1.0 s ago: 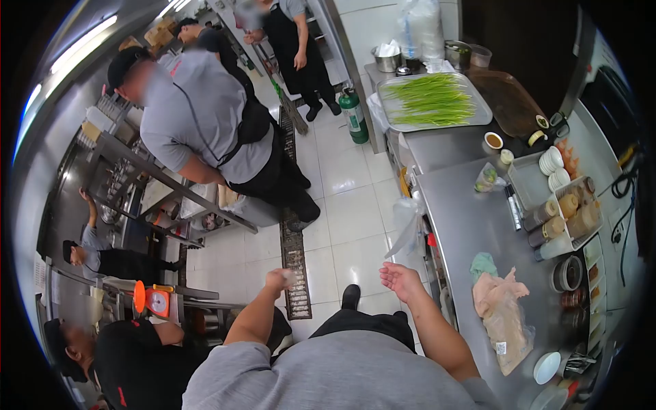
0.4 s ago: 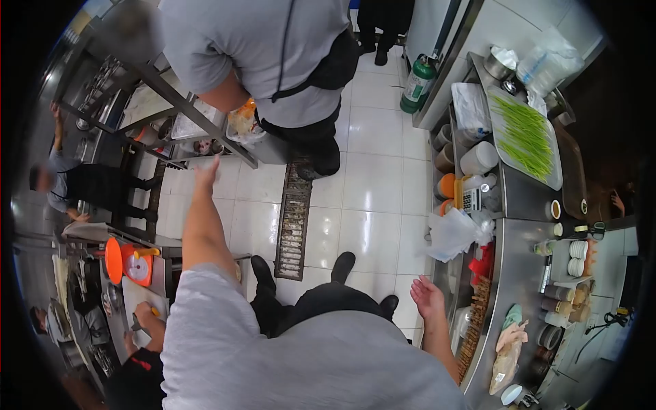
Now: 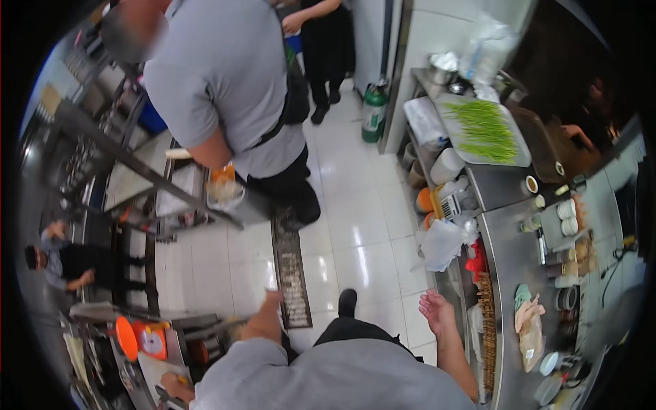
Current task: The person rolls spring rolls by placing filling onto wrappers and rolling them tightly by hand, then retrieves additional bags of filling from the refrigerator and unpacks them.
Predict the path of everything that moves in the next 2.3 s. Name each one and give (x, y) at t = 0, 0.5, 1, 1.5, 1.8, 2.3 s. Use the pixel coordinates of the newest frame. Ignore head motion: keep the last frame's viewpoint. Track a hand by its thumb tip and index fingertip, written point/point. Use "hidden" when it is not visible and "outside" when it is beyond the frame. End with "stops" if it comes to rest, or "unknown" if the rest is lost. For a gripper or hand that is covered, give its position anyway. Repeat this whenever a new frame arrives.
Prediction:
left hand: (285, 288)/(271, 283) (423, 316)/(425, 300) outside outside outside unknown
right hand: (430, 296)/(428, 291) (475, 404)/(475, 397) outside outside outside unknown

